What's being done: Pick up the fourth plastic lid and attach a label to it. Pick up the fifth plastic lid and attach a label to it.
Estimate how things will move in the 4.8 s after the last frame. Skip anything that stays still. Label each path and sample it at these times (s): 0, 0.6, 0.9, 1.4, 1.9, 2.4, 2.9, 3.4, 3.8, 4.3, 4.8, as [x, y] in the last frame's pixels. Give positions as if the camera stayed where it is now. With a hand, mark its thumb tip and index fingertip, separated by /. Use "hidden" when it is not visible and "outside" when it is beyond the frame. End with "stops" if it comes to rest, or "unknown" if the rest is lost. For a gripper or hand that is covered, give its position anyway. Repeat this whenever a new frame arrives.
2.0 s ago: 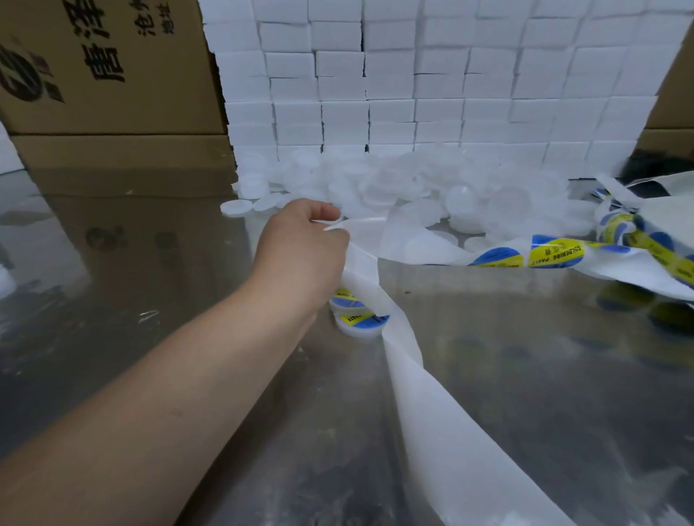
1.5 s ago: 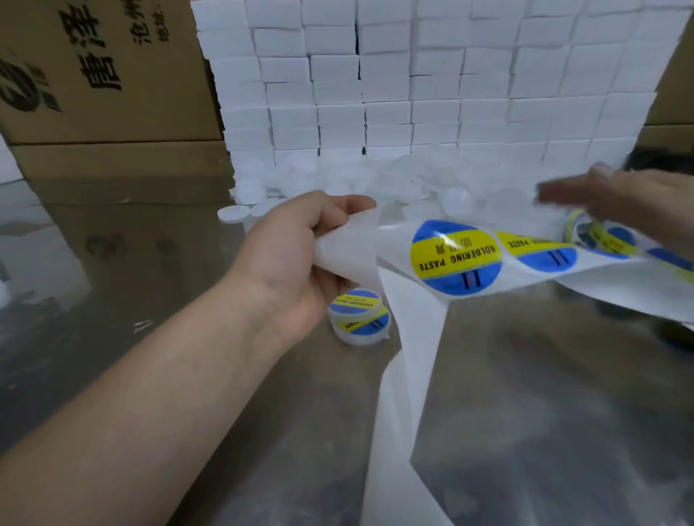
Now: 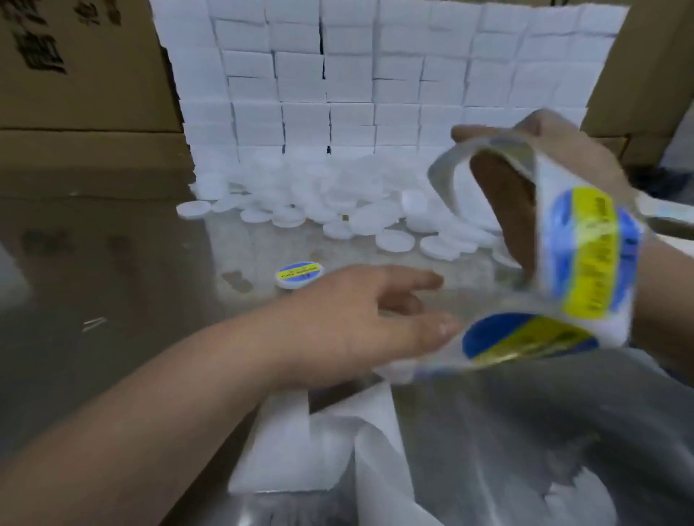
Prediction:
round white plastic lid: hidden hidden hidden hidden hidden hidden hidden [280, 243] [292, 225] hidden hidden
long white backing strip of blue and yellow labels: hidden hidden [389, 273] [408, 259] [407, 265] [401, 262] [382, 263] [388, 243] [397, 253] [388, 253] [379, 269]
round blue and yellow label: hidden hidden [403, 346] [399, 303] [417, 316] [407, 311] [380, 271] [408, 214] [401, 225] [390, 221] [380, 234]

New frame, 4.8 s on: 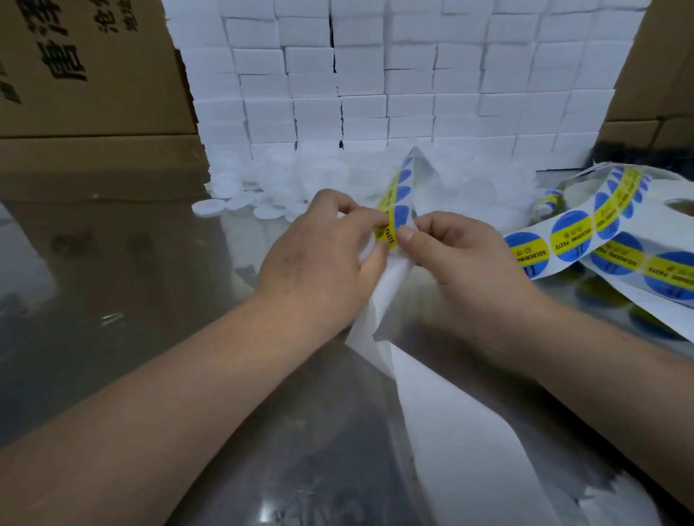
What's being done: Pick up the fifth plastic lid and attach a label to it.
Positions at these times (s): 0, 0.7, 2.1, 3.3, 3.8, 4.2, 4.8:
round white plastic lid: hidden [349, 241] [331, 226] [354, 240] [360, 239] [363, 240] [368, 246]
long white backing strip of blue and yellow labels: [393, 260] [403, 270] [415, 264] [394, 294] stops
round blue and yellow label: [394, 223] hidden [396, 216] [364, 244] [368, 245] [369, 246] [373, 248]
left hand: [389, 234]/[389, 211] [390, 226]/[383, 233] [387, 228]/[354, 189] [356, 212]/[387, 198] [385, 233]/[392, 199] [387, 235]/[395, 201] [388, 237]/[401, 206]
right hand: [389, 227]/[389, 249] [394, 226]/[377, 240] [409, 214]/[400, 234] [381, 241]/[380, 257] [384, 237]/[387, 260] [384, 237]/[394, 270] [387, 236]/[400, 271]

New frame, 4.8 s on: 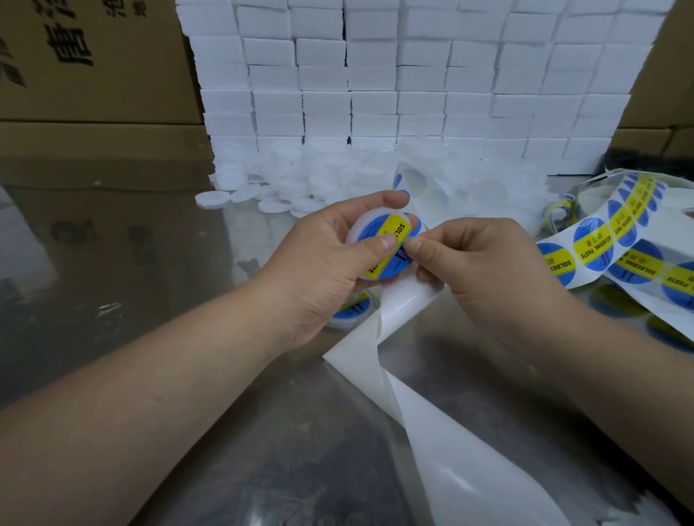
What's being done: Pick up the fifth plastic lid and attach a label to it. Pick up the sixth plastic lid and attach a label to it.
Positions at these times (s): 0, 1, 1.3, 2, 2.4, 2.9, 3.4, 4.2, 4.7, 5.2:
round white plastic lid: [381, 242] [386, 239] [389, 250] [340, 273] stops
long white backing strip of blue and yellow labels: [409, 298] [405, 300] [407, 307] [417, 235] [411, 228] [415, 255] [482, 251] [431, 278] [417, 271] [426, 277]
round blue and yellow label: [385, 245] [386, 238] [389, 249] [340, 271] stops
round blue and yellow label: hidden hidden hidden hidden hidden hidden [473, 195] [419, 241] [411, 222] [397, 236]
left hand: [402, 233]/[418, 201] [393, 201]/[407, 203] [397, 199]/[411, 220] [330, 239]/[336, 242] [361, 192]/[398, 211] [420, 262]/[404, 286] [330, 216]/[358, 220] [350, 188]/[348, 194] [421, 221]/[412, 209] [426, 248]/[409, 241]
right hand: [400, 233]/[413, 270] [392, 232]/[424, 273] [403, 216]/[421, 282] [436, 239]/[426, 188] [423, 242]/[433, 175] [416, 225]/[423, 195] [481, 219]/[475, 176] [432, 257]/[422, 257] [413, 220]/[408, 247] [397, 252]/[389, 252]

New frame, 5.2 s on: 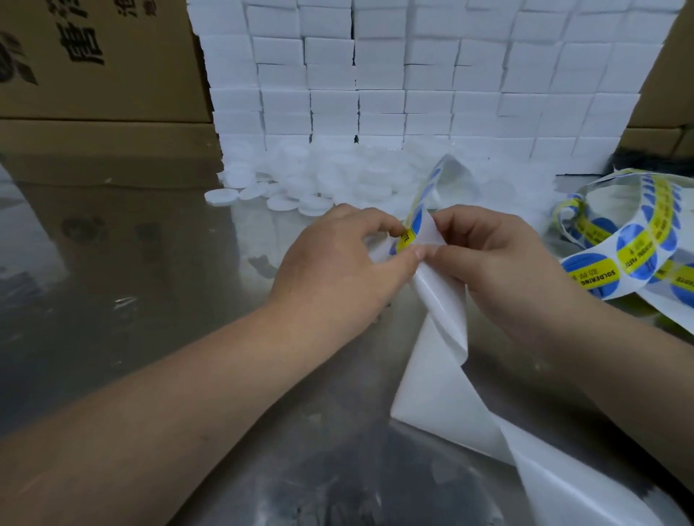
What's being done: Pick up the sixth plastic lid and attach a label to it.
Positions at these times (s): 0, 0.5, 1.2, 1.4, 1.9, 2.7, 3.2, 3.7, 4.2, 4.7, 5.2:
round white plastic lid: [381, 249] [361, 235] [332, 213] [341, 217] [339, 216] [363, 228] [370, 229] [371, 231] [371, 231] [375, 226] [395, 250]
long white backing strip of blue and yellow labels: [436, 273] [428, 234] [443, 255] [458, 273] [471, 260] [437, 298] [436, 299] [437, 299] [436, 300] [443, 283] [453, 306]
round blue and yellow label: [408, 233] [344, 185] [398, 199] [414, 215] [436, 202] [375, 238] [375, 238] [375, 237] [374, 238] [376, 227] [397, 250]
left hand: [436, 244]/[420, 238] [322, 176]/[333, 201] [372, 185]/[368, 202] [389, 198]/[371, 193] [347, 215]/[367, 193] [363, 184]/[398, 182] [393, 215]/[408, 183] [400, 222]/[408, 184] [400, 220]/[409, 188] [388, 191]/[393, 198] [405, 202]/[404, 236]
right hand: [407, 249]/[399, 249] [448, 235]/[438, 181] [459, 224]/[427, 227] [458, 191]/[422, 239] [453, 205]/[444, 217] [402, 256]/[389, 252] [407, 266]/[382, 248] [407, 267]/[384, 250] [404, 264]/[383, 246] [431, 197]/[412, 251] [414, 238]/[423, 272]

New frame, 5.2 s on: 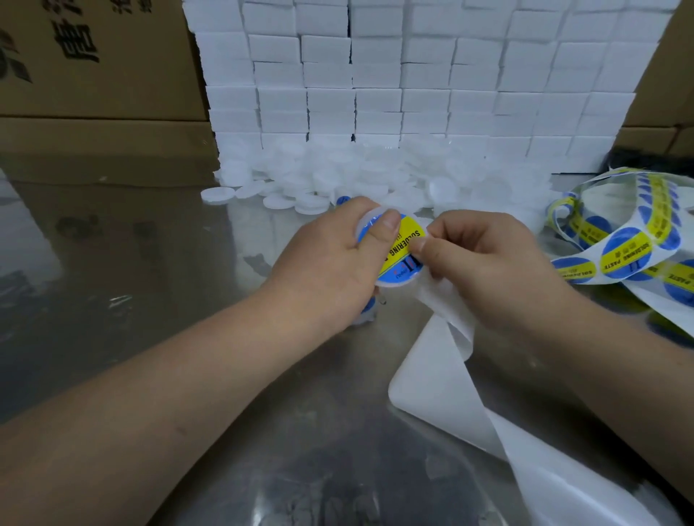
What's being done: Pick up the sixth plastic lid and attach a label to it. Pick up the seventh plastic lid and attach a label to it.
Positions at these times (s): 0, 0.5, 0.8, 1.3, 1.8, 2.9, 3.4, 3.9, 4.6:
round white plastic lid: [390, 248] [359, 289] [375, 300] stops
round white plastic lid: hidden hidden hidden hidden hidden hidden hidden [362, 200] [364, 237]
long white backing strip of blue and yellow labels: [447, 304] [443, 234] [431, 239] [423, 256] [422, 256] [462, 249] [454, 250] [440, 250] [428, 270]
round blue and yellow label: [391, 248] [359, 287] [375, 299] stops
left hand: [399, 200]/[399, 234] [342, 248]/[337, 222] [384, 233]/[395, 221] [399, 214]/[404, 184] [357, 181]/[415, 208] [377, 211]/[377, 207] [352, 170]/[348, 172] [366, 150]/[356, 178] [405, 231]/[412, 211]
right hand: [409, 236]/[418, 270] [458, 226]/[440, 187] [428, 225]/[454, 159] [413, 277]/[395, 209] [413, 232]/[392, 229] [465, 230]/[454, 217] [456, 232]/[444, 218] [432, 220]/[425, 223] [410, 225]/[395, 237]

